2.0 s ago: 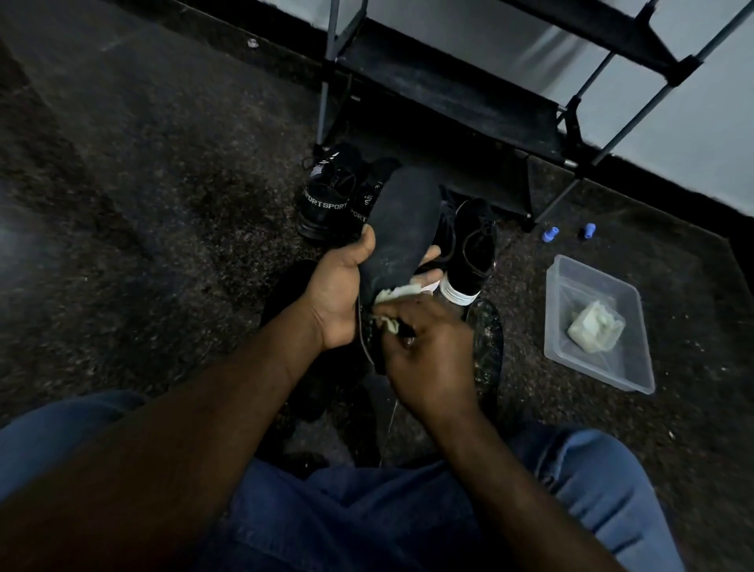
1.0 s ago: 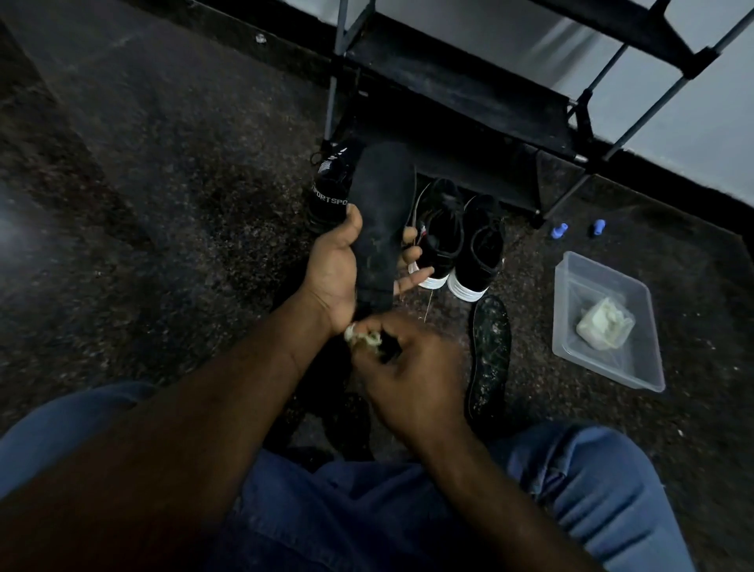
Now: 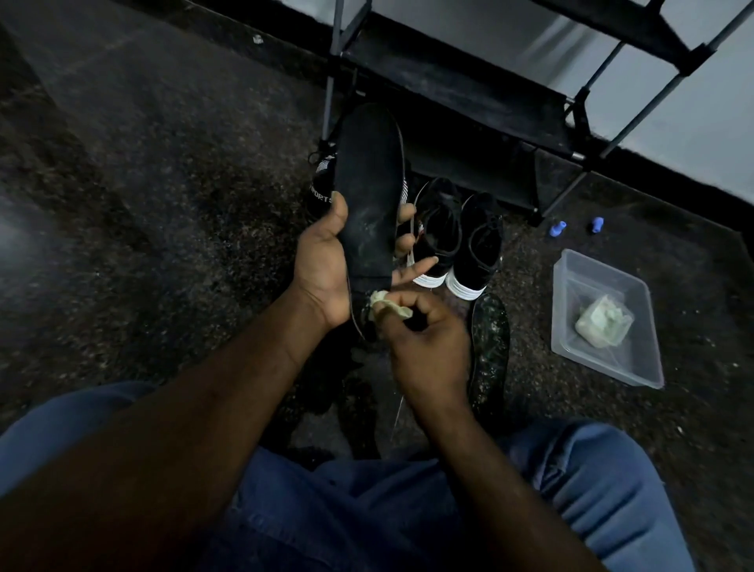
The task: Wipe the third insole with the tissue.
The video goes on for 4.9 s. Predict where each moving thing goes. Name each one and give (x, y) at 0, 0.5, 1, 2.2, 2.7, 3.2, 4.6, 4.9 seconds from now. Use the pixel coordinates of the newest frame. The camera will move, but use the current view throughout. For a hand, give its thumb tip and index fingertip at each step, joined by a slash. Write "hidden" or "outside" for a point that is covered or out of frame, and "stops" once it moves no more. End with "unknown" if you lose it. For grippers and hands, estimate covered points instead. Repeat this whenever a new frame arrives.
black insole: (371, 221) (367, 217) (366, 222) (386, 251) (399, 270) (407, 282) (416, 241) (409, 289)
crumpled pale green tissue: (386, 305) (429, 310) (425, 315) (456, 281) (431, 238) (430, 242) (396, 261) (441, 249)
left hand: (348, 193)/(410, 211) (346, 188)/(407, 205) (345, 189)/(405, 208) (357, 193)/(416, 219) (388, 214)/(423, 227) (397, 232)/(433, 248) (389, 229)/(425, 255) (393, 232)/(426, 248)
right hand: (382, 307)/(383, 302) (425, 306)/(426, 303) (419, 314)/(421, 311) (450, 281)/(451, 277) (434, 240)/(436, 225) (426, 244)/(429, 239) (399, 277)/(392, 255) (442, 252)/(436, 245)

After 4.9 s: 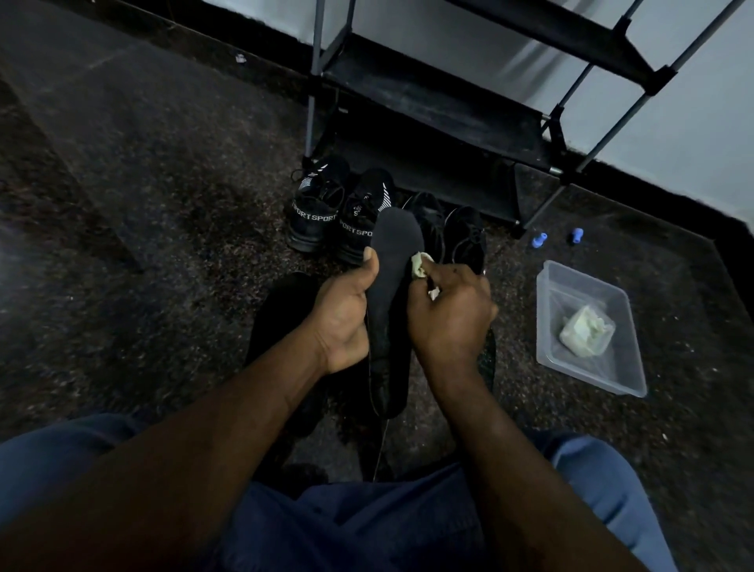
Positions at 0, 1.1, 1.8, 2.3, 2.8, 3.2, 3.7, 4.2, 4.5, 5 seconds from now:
black insole: (391, 307) (389, 305) (403, 300) (403, 292) (396, 305) (399, 306) (402, 311) (395, 317) (389, 321) (398, 303)
crumpled pale green tissue: (422, 267) (435, 277) (445, 292) (442, 261) (433, 267) (433, 272) (431, 249) (394, 265) (391, 268) (489, 251)
left hand: (374, 250)/(407, 265) (368, 246)/(406, 267) (402, 269)/(419, 283) (399, 295)/(411, 266) (392, 317)/(416, 279) (393, 322)/(418, 288) (391, 328)/(415, 260) (391, 326)/(413, 265) (383, 325)/(415, 270) (390, 321)/(416, 254)
right hand: (422, 270)/(417, 263) (440, 287)/(434, 270) (421, 291)/(416, 295) (454, 273)/(450, 245) (440, 279)/(438, 256) (438, 280)/(437, 263) (434, 262)/(431, 242) (404, 281)/(400, 258) (401, 279)/(396, 262) (487, 265)/(482, 249)

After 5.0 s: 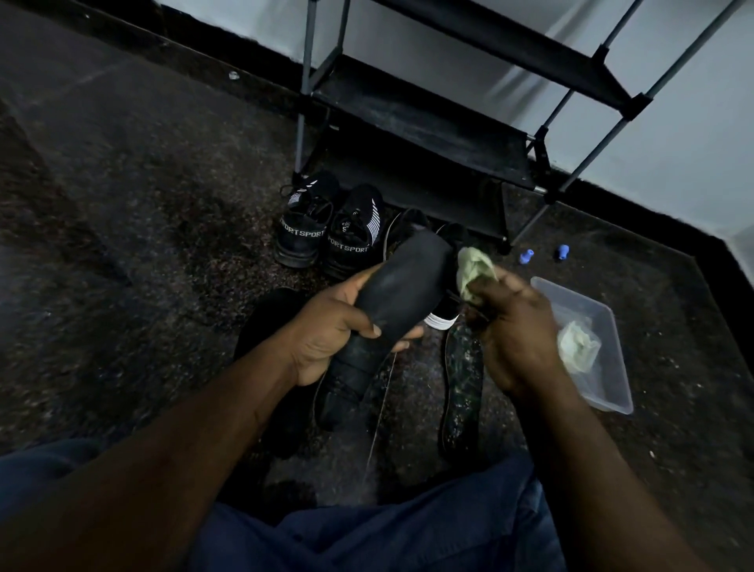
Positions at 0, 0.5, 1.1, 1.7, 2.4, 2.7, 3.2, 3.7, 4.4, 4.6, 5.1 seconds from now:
black insole: (383, 322) (369, 338) (360, 351) (352, 356) (366, 340) (361, 352) (364, 367) (364, 375) (362, 374) (371, 372) (368, 356)
crumpled pale green tissue: (472, 270) (417, 306) (420, 300) (416, 305) (431, 300) (406, 313) (395, 323) (410, 323) (373, 297) (422, 266) (436, 295)
left hand: (374, 340)/(401, 272) (386, 333)/(397, 308) (376, 340)/(405, 308) (379, 324)/(399, 297) (385, 318)/(401, 307) (380, 324)/(394, 306) (378, 336)/(396, 309) (379, 341)/(397, 318) (371, 349)/(404, 306) (381, 349)/(410, 303) (376, 329)/(393, 309)
right hand: (471, 284)/(466, 268) (414, 306)/(412, 299) (425, 303)/(423, 292) (421, 308)/(427, 297) (425, 295)/(424, 294) (407, 317)/(409, 309) (402, 329)/(399, 317) (411, 326)/(408, 315) (379, 303)/(376, 290) (423, 268)/(426, 261) (435, 297)/(435, 290)

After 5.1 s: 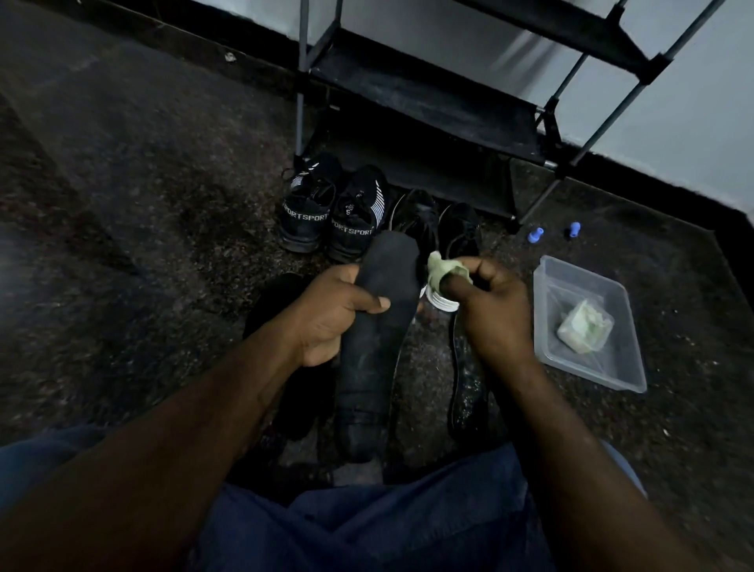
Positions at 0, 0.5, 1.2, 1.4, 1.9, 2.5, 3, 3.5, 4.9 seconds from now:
black insole: (375, 339) (391, 288) (391, 290) (385, 292) (395, 295) (398, 295) (400, 304) (395, 296) (392, 292)
crumpled pale green tissue: (443, 275) (406, 304) (416, 266) (401, 276) (421, 262) (421, 274) (417, 282) (489, 258) (416, 315)
left hand: (382, 311)/(399, 291) (387, 299)/(403, 284) (380, 299)/(401, 274) (377, 304)/(400, 277) (376, 317)/(404, 282) (382, 324)/(415, 278) (382, 331)/(418, 288) (371, 325)/(410, 282) (385, 303)/(402, 275)
right hand: (442, 277)/(442, 269) (400, 311)/(403, 302) (425, 277)/(421, 260) (409, 289)/(403, 272) (429, 270)/(429, 263) (426, 278)/(426, 269) (422, 291)/(421, 279) (486, 264)/(485, 260) (416, 315)/(414, 308)

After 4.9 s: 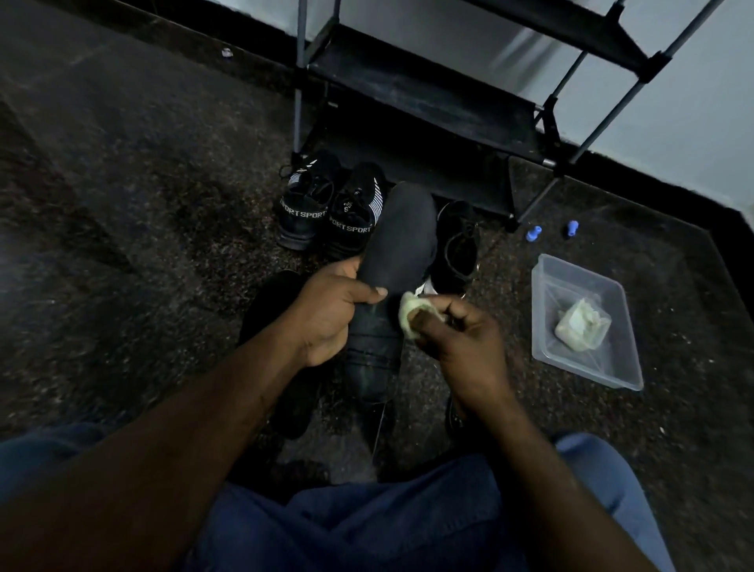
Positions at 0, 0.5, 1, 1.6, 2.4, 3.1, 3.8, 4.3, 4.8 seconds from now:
black insole: (390, 289) (402, 274) (387, 280) (384, 265) (374, 258) (373, 260) (371, 263) (368, 253) (363, 232)
crumpled pale green tissue: (415, 313) (405, 303) (408, 266) (361, 289) (361, 283) (349, 291) (349, 292) (352, 274) (351, 244)
left hand: (383, 300)/(401, 272) (380, 265)/(417, 286) (378, 266)/(407, 272) (351, 243)/(403, 274) (344, 242)/(391, 274) (335, 236)/(388, 263) (336, 236)/(386, 265) (339, 235)/(382, 260) (339, 239)/(379, 254)
right hand: (414, 312)/(412, 306) (405, 302)/(404, 299) (416, 272)/(413, 256) (367, 300)/(355, 280) (365, 300)/(359, 288) (352, 305)/(341, 285) (353, 301)/(339, 286) (357, 291)/(344, 272) (351, 256)/(346, 244)

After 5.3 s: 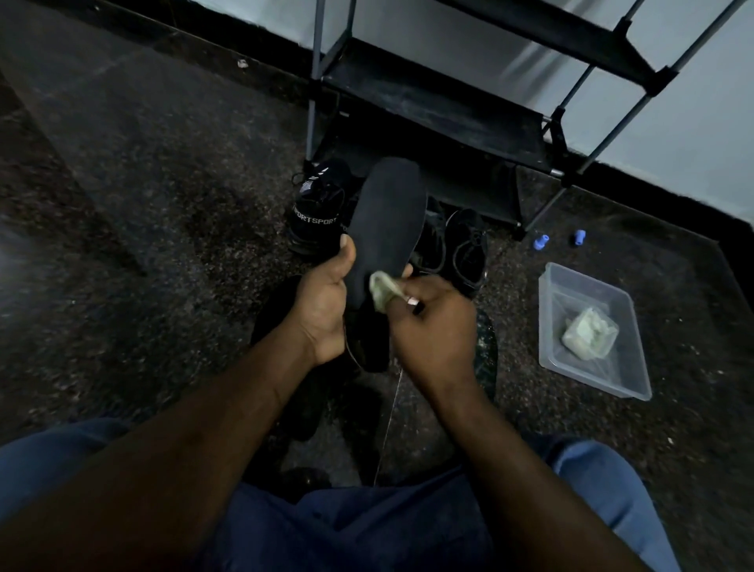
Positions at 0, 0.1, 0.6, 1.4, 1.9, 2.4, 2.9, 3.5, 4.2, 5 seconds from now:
black insole: (378, 258) (378, 268) (372, 268) (370, 252) (400, 243) (402, 250) (403, 260) stops
crumpled pale green tissue: (384, 289) (412, 264) (382, 258) (383, 323) (392, 305) (414, 273) (390, 285) (390, 286) (415, 273) (395, 292)
left hand: (349, 237)/(391, 259) (355, 241)/(390, 256) (355, 242)/(391, 260) (332, 226)/(385, 243) (369, 246)/(396, 246) (388, 289)/(404, 263) (382, 326)/(413, 291) (380, 326)/(408, 292) (388, 315)/(412, 274) (385, 309)/(408, 273)
right hand: (391, 285)/(383, 276) (418, 267)/(409, 252) (387, 263)/(380, 253) (381, 326)/(370, 314) (395, 306)/(390, 294) (424, 287)/(419, 264) (395, 292)/(391, 273) (398, 301)/(390, 287) (422, 287)/(415, 276) (406, 310)/(396, 294)

